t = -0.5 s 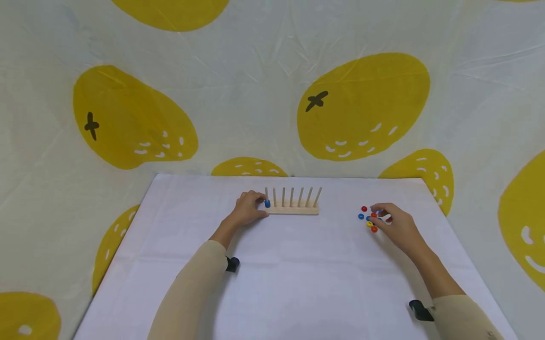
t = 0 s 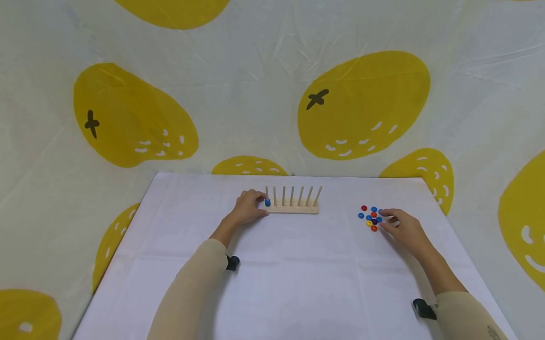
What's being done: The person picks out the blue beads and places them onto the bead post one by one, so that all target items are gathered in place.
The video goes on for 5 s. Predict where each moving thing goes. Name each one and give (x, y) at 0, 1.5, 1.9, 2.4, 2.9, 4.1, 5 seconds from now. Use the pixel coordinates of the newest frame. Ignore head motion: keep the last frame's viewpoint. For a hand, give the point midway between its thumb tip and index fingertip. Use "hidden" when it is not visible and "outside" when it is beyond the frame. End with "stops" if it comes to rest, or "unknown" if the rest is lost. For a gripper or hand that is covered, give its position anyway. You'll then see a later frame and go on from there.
blue bead: (379, 220) (381, 219) (381, 215) (373, 205) (352, 200) (291, 185) (267, 185)
right hand: (386, 220) (386, 222) (385, 218) (379, 209) (357, 203) (295, 187) (271, 187)

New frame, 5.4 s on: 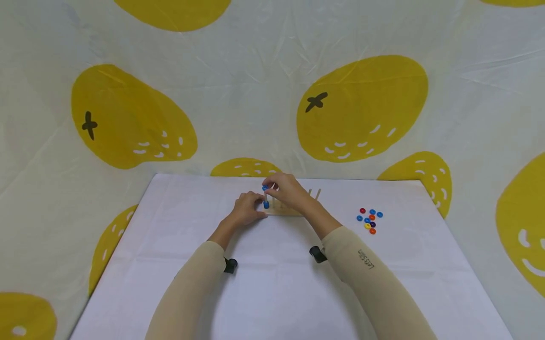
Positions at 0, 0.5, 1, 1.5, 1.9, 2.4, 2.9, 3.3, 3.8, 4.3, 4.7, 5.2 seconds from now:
blue bead: (265, 188) (265, 189) (265, 190) (266, 201) stops
right hand: (269, 190) (269, 191) (269, 192) (270, 191) (270, 190) (275, 189) (290, 194) (309, 204) (349, 214) (377, 218) (377, 218) (373, 221)

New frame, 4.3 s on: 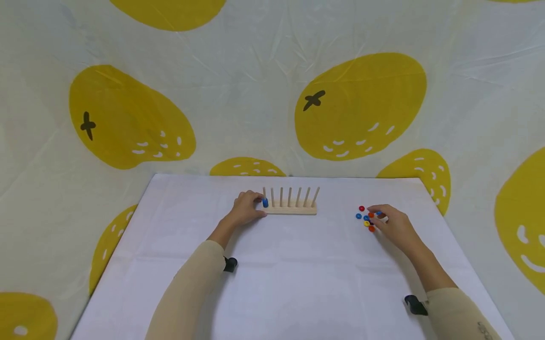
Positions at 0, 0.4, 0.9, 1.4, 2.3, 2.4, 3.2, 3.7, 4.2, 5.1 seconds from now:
blue bead: (366, 217) (366, 217) (366, 217) (366, 217) (366, 217) (366, 216) (351, 201) (325, 191) (300, 187) (269, 185)
right hand: (377, 216) (376, 216) (372, 219) (372, 219) (372, 219) (373, 218) (357, 204) (331, 194) (305, 189) (273, 185)

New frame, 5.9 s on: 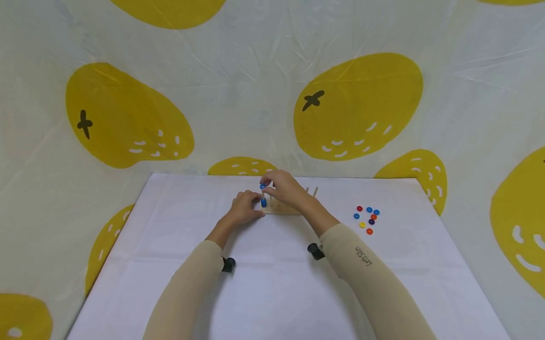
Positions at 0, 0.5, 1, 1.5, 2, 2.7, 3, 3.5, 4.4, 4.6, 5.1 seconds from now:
blue bead: (262, 186) (262, 187) (263, 188) (263, 198) stops
right hand: (266, 188) (266, 189) (266, 189) (266, 189) (270, 188) (301, 196) (323, 203) (355, 210) (363, 217) stops

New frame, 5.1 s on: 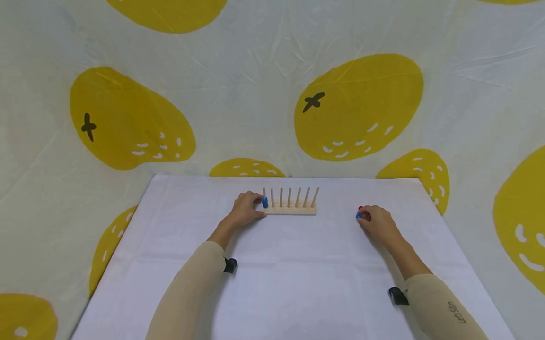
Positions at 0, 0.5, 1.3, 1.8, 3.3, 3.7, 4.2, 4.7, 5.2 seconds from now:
blue bead: (359, 216) (359, 216) (350, 203) (333, 193) (270, 183) (264, 185) (264, 187) stops
right hand: (365, 219) (366, 218) (357, 206) (339, 195) (274, 186) (269, 187) stops

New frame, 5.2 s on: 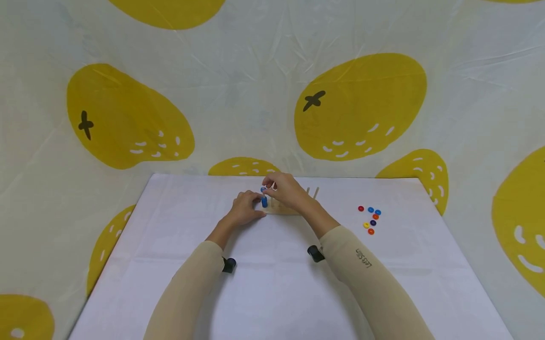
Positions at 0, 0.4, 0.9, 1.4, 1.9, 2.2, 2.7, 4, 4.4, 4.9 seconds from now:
right hand: (268, 189) (268, 189) (275, 186) (310, 189) (338, 198) (359, 202) (382, 205) (384, 214) stops

